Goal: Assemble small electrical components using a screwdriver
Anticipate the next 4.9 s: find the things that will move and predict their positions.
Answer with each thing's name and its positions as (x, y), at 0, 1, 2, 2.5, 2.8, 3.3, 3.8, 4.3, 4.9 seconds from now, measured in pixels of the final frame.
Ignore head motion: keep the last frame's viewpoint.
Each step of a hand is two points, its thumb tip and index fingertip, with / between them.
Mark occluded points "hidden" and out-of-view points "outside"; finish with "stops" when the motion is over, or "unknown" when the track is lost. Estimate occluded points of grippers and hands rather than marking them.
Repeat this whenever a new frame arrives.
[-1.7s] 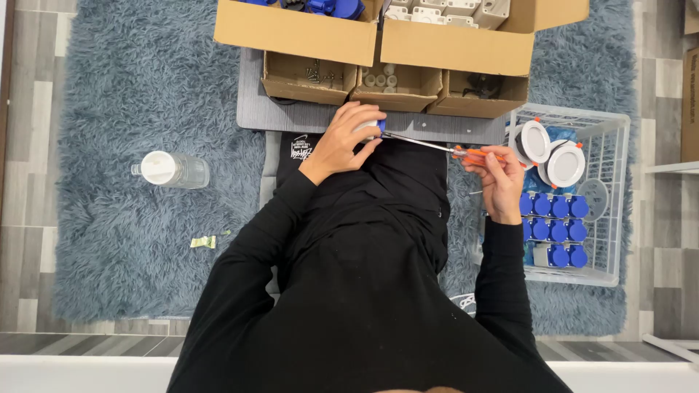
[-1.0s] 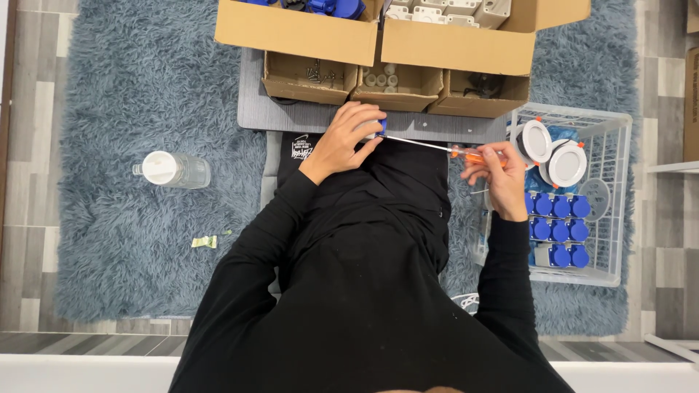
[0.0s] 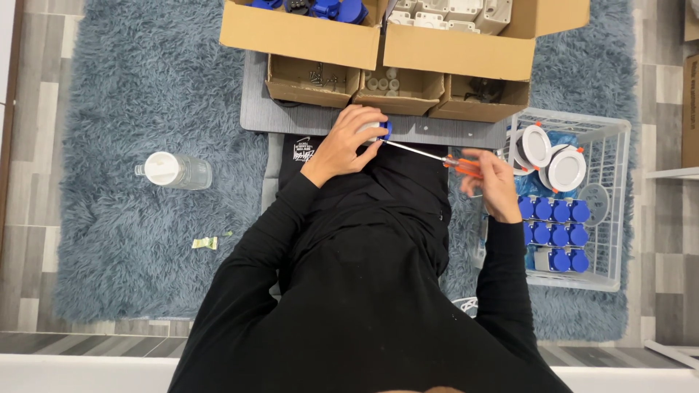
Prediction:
orange-handled screwdriver: (440, 158) (441, 156) (450, 157) (456, 154) (452, 149) (451, 150) (445, 153) stops
left hand: (383, 140)/(387, 132) (377, 140)/(386, 134) (388, 136)/(390, 133) (326, 81)/(324, 82) (375, 138)/(376, 119) (379, 145)/(383, 114) (380, 149)/(387, 133) (383, 141)/(385, 132) (384, 141)/(388, 132)
right hand: (485, 153)/(465, 149) (469, 167)/(474, 150) (490, 162)/(481, 155) (496, 162)/(488, 157) (490, 165)/(485, 151) (494, 162)/(486, 151) (494, 157)/(483, 151) (489, 155)/(479, 150) (484, 154)/(473, 152)

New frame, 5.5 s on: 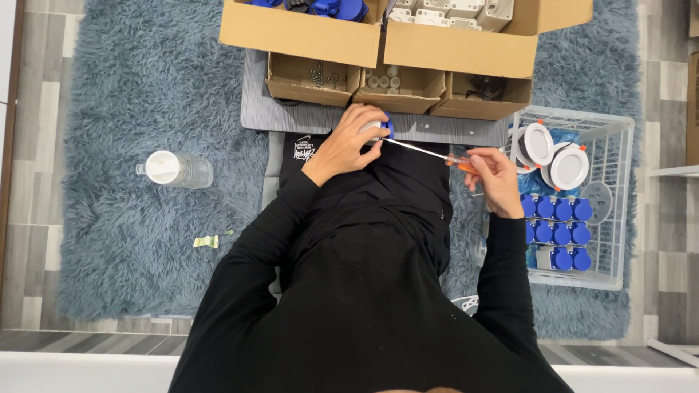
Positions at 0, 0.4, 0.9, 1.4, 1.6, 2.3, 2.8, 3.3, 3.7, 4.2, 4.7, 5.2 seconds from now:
orange-handled screwdriver: (441, 156) (441, 152) (441, 151) (444, 152) (445, 152) (451, 158) (414, 182) (382, 197) (380, 195) (380, 199) (379, 203) (383, 199)
blue capped socket insert: (388, 129) (387, 129) (386, 128) (387, 129) (388, 128) (389, 120) (390, 129) (387, 128) (386, 127) (386, 128) (370, 124) (206, 97)
left hand: (384, 140)/(387, 134) (382, 138)/(385, 134) (379, 139)/(384, 134) (380, 139)/(385, 134) (381, 139)/(385, 133) (389, 137)/(396, 130) (323, 78)/(325, 78) (381, 142)/(389, 120) (373, 147)/(391, 126) (381, 148)/(397, 123) (370, 145)/(383, 117) (228, 106)/(208, 78)
right hand: (475, 157)/(470, 149) (466, 162)/(472, 145) (469, 161)/(474, 148) (477, 154)/(474, 146) (470, 161)/(474, 146) (487, 159)/(478, 155) (450, 176)/(441, 173) (404, 203)/(399, 188) (400, 204)/(395, 193) (397, 209)/(390, 195) (395, 209)/(389, 197) (577, 170)/(573, 176)

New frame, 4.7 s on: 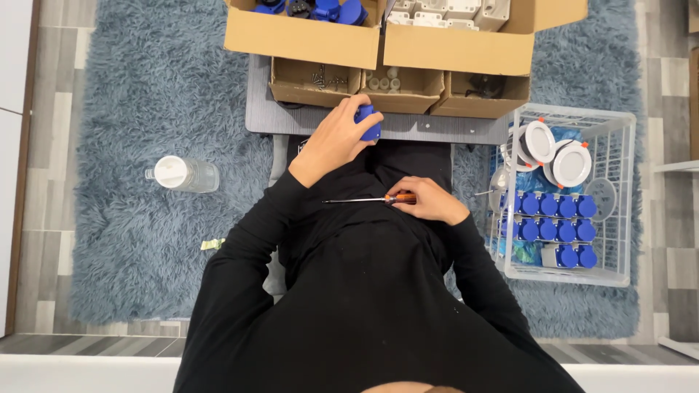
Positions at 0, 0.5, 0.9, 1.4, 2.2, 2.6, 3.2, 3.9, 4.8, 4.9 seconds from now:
orange-handled screwdriver: (379, 200) (383, 195) (383, 195) (383, 195) (383, 195) (383, 195) (383, 195) (377, 192) (400, 184) (400, 185)
blue capped socket insert: (369, 122) (207, 97) (4, 171) (158, 119) (368, 170) (374, 172) (346, 166) (341, 156) (328, 164) (328, 165)
left hand: (370, 144)/(383, 115) (230, 106)/(209, 79) (37, 168)/outside (194, 122)/(154, 108) (379, 192)/(369, 166) (383, 190)/(373, 167) (349, 176)/(341, 151) (317, 143)/(340, 135) (338, 151)/(337, 150) (341, 152)/(340, 152)
right hand: (397, 208)/(391, 196) (580, 165)/(576, 171) outside/(684, 233) (574, 163)/(573, 168) (385, 154)/(375, 151) (394, 150)/(389, 152) (518, 89)/(516, 83) (387, 196)/(390, 184) (416, 197)/(417, 185) (417, 195)/(418, 185)

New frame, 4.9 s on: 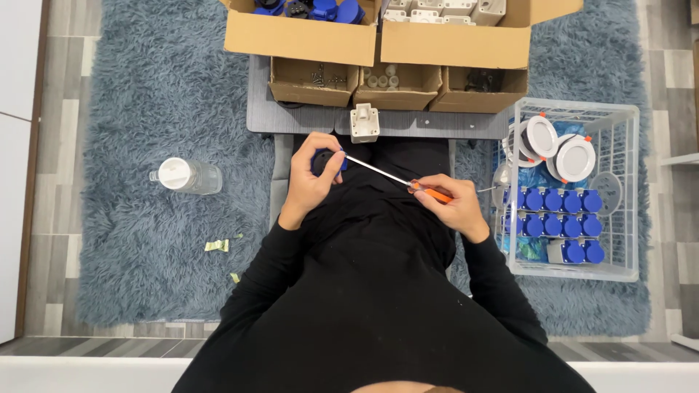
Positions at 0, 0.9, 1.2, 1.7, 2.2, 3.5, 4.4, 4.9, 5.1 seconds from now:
orange-handled screwdriver: (399, 180) (397, 185) (394, 187) (390, 187) (383, 188) (375, 190) (373, 189) (374, 193) (376, 194)
blue capped socket insert: (328, 163) (327, 165) (325, 166) (322, 163) (320, 159) (315, 155) (314, 151) (314, 152) (320, 150)
left hand: (341, 150)/(340, 151) (344, 152)/(342, 159) (339, 152)/(339, 161) (337, 150)/(334, 158) (338, 145)/(333, 156) stops
right hand: (417, 193)/(418, 182) (414, 198)/(414, 189) (412, 201)/(414, 189) (409, 201)/(410, 190) (407, 199)/(399, 196) (389, 206)/(389, 190) (387, 205)/(385, 191) (389, 208)/(389, 194) (397, 206)/(387, 202)

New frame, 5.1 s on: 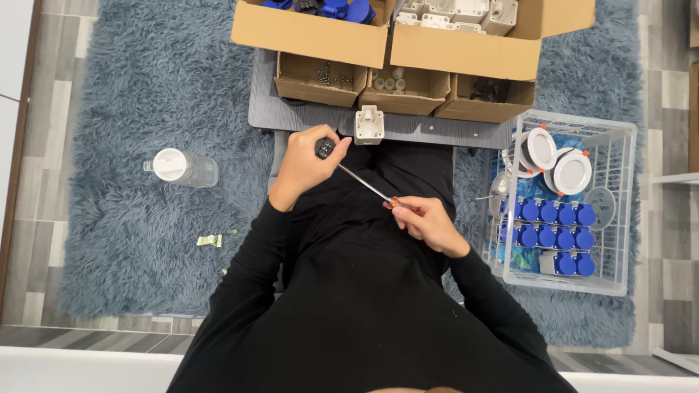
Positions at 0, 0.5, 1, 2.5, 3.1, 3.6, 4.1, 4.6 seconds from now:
orange-handled screwdriver: (380, 194) (349, 182) (211, 178) (346, 204) (375, 187) stops
blue capped socket insert: (325, 147) (293, 109) hidden hidden hidden hidden hidden hidden
blue capped socket insert: hidden hidden hidden (326, 97) (356, 162) (355, 167) (363, 164) (378, 181)
left hand: (349, 140)/(336, 151) (295, 87)/(303, 101) outside (328, 88)/(338, 83) (346, 132)/(377, 150) (347, 139)/(374, 156) (346, 142)/(376, 151) (363, 154)/(387, 166)
right hand: (398, 207)/(388, 202) (361, 205)/(364, 190) (245, 162)/(229, 141) (361, 204)/(366, 198) (363, 271)/(359, 261) (356, 277)/(360, 283) (369, 197)/(380, 163) (363, 200)/(372, 157)

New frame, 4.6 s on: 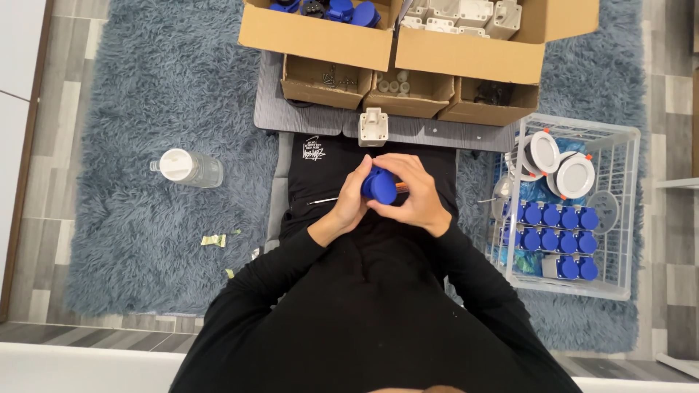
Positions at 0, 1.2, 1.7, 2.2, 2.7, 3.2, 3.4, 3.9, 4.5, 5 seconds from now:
blue capped socket insert: (380, 186) (379, 186) (387, 172) (385, 176) (388, 177) (386, 179) (382, 174) (383, 173) (383, 176) (374, 174)
left hand: (365, 158)/(389, 170) (375, 170)/(388, 166) (391, 191)/(386, 152) (394, 198)/(393, 152) (390, 191)/(393, 166) (385, 193)/(390, 158) (380, 181)/(384, 156) (383, 186)/(381, 149) (391, 192)/(390, 162) (386, 189)/(391, 157)
right hand: (365, 204)/(375, 162) (366, 203)/(377, 164) (378, 197)/(394, 154) (390, 186)/(395, 158) (390, 184)/(394, 155) (388, 186)/(391, 173) (382, 190)/(385, 175) (388, 186)/(391, 158) (392, 177)/(390, 156) (384, 186)/(384, 169)

